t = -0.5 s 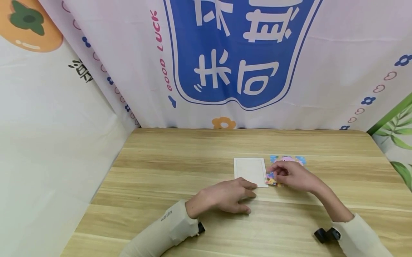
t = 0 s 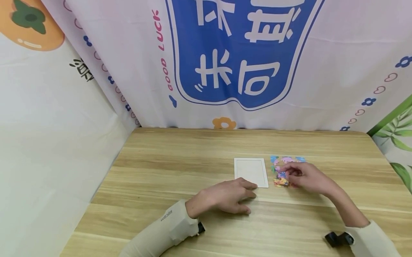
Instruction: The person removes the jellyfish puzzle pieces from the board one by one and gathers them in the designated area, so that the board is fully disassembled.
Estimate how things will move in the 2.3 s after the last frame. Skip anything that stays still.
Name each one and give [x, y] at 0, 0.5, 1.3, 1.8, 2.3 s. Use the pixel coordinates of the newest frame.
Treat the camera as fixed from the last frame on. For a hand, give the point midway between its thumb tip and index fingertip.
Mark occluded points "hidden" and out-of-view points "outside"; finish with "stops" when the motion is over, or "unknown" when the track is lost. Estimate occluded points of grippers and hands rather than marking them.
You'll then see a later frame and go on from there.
blue and orange jigsaw piece: [282, 178] [292, 179] [305, 181] [306, 183] hidden
right hand: [276, 175] [287, 175] [298, 176] [299, 179] unknown

